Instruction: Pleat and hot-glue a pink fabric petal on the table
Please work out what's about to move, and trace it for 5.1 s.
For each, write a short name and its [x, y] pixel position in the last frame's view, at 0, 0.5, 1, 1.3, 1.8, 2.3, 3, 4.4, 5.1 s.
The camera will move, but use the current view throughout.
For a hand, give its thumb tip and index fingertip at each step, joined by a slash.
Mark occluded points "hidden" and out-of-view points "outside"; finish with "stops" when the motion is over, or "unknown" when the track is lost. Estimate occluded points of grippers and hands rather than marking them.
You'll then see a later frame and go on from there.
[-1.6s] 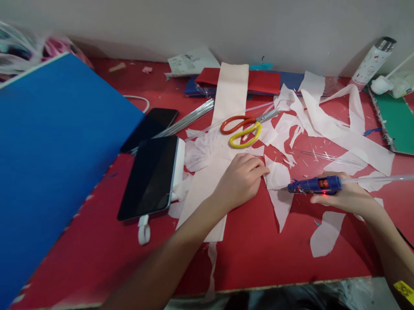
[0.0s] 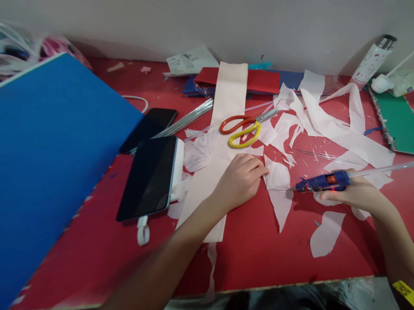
blue hot glue gun: [329, 181] [329, 181] [330, 181] [329, 181] [338, 175] [364, 149] [341, 154] [350, 151] [347, 152]
left hand: [258, 171]/[268, 175] [258, 171]/[269, 176] [259, 171]/[269, 176] [258, 171]/[268, 176] [256, 168]/[266, 169] [257, 166]/[265, 166] [270, 171]/[267, 146] [275, 191]/[288, 183] [281, 179]/[278, 184]
right hand: [318, 194]/[325, 193] [319, 195]/[325, 192] [321, 194]/[325, 191] [320, 195]/[326, 193] [324, 185]/[328, 180] [350, 152]/[346, 160] [331, 158]/[338, 160] [337, 154]/[345, 159] [335, 156]/[343, 158]

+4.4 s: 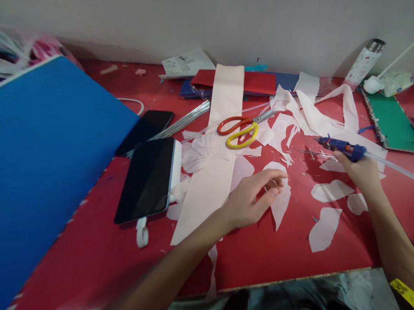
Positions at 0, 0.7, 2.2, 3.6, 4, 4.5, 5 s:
left hand: [274, 189]/[286, 180] [279, 178]/[276, 183] [283, 183]/[281, 168] [271, 180]/[269, 159] [272, 190]/[274, 166] [277, 188]/[276, 166] [278, 187]/[276, 165]

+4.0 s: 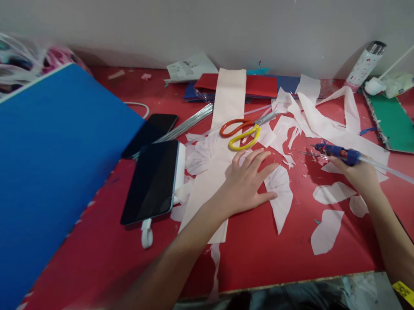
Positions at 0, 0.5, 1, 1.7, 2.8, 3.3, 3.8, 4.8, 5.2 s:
left hand: [274, 192]/[276, 167] [279, 189]/[278, 168] [280, 189]/[277, 167] [280, 191]/[278, 169] [271, 191]/[273, 167] [269, 189]/[272, 166] [272, 193]/[276, 168] [275, 182]/[278, 172] [278, 191]/[283, 182]

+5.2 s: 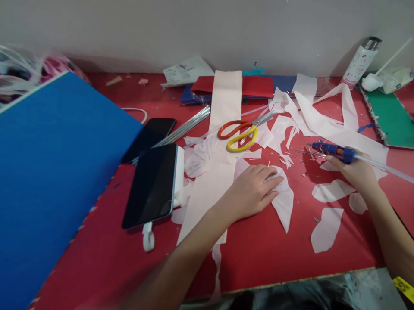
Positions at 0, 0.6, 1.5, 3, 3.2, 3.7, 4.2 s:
pleated pink fabric petal: [282, 195] [277, 183] stops
left hand: [277, 191]/[282, 182] [270, 181]/[271, 169] [279, 196]/[277, 196] [263, 173]/[264, 178] [262, 173]/[270, 171] [276, 183]/[277, 174] [271, 177]/[273, 172]

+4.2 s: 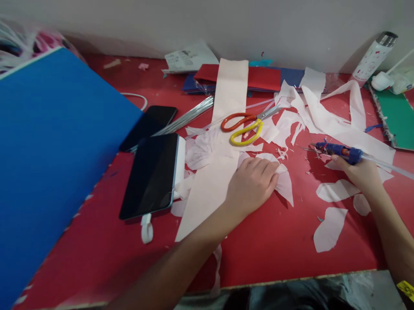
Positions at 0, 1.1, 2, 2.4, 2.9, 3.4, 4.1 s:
left hand: [275, 173]/[277, 168] [270, 174]/[277, 175] [276, 176]/[278, 181] [278, 177]/[281, 176] [281, 178]/[283, 173] [281, 178]/[285, 171] [280, 178]/[272, 181]

